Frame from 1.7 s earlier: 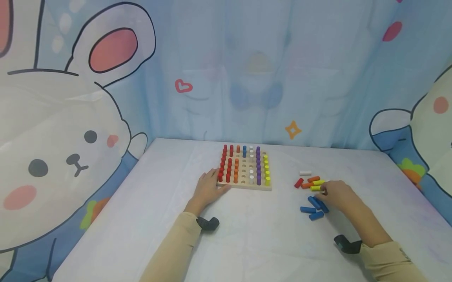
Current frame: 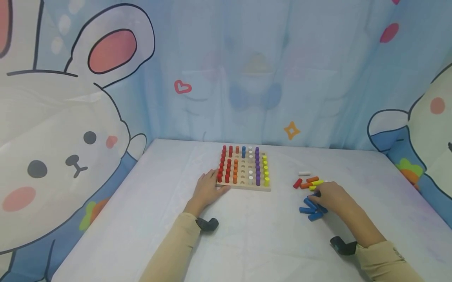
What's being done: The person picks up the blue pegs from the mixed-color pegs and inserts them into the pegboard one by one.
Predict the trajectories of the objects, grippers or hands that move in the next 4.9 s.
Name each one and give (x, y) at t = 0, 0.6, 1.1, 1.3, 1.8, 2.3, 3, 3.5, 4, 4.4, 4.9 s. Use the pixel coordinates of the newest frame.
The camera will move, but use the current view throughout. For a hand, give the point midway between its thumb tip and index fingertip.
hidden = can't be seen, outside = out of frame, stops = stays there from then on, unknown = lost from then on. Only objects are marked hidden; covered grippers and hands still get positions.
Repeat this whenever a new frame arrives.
blue wooden peg: (318, 194) (317, 194) (317, 194) (317, 194) (314, 188) (303, 186) (301, 181) (291, 180) (279, 178) (275, 172) (268, 166)
right hand: (323, 196) (324, 199) (324, 198) (325, 195) (318, 189) (310, 182) (311, 174) (300, 172) (292, 170) (288, 166) (281, 162)

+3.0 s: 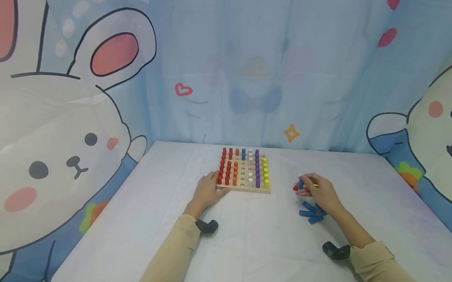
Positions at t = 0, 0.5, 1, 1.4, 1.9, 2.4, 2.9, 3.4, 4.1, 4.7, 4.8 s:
blue wooden peg: (301, 183) (291, 181) (279, 180) (275, 174) (268, 168) (260, 163) (251, 159) (245, 159) (244, 161) stops
right hand: (311, 176) (299, 174) (292, 173) (288, 168) (281, 164) (273, 160) (263, 155) (256, 158) stops

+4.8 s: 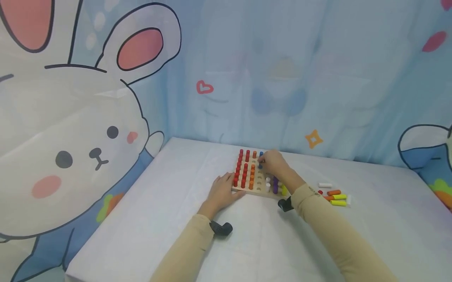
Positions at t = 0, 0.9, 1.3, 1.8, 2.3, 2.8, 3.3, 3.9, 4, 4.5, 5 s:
blue wooden peg: hidden hidden (343, 222) (343, 222) (343, 222) (343, 222) (343, 222) (341, 221) (341, 221) (338, 215) (333, 211)
right hand: (271, 161) (301, 179) (323, 188) (333, 189) (341, 203) (349, 218) (350, 220) (347, 221) (347, 221) (344, 216) (340, 211)

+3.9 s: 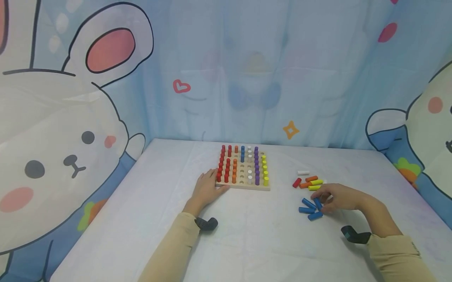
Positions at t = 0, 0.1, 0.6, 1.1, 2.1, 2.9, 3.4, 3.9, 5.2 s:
blue wooden peg: (319, 204) (318, 204) (315, 200) (311, 196) (299, 188) (292, 187) (286, 186) (282, 183) (262, 163)
right hand: (324, 204) (324, 204) (321, 200) (318, 196) (306, 186) (299, 186) (293, 183) (290, 181) (270, 162)

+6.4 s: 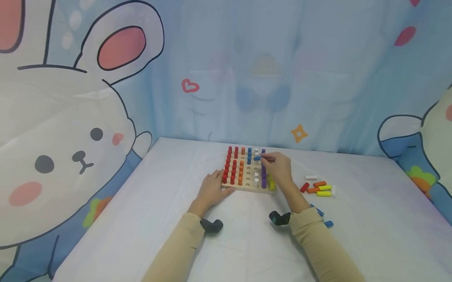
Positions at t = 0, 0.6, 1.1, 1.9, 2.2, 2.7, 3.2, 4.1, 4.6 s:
blue wooden peg: (258, 158) (251, 164) stops
right hand: (273, 157) (263, 161) (261, 164) (259, 163) (260, 163) (267, 162) (279, 159) (309, 166) (324, 185)

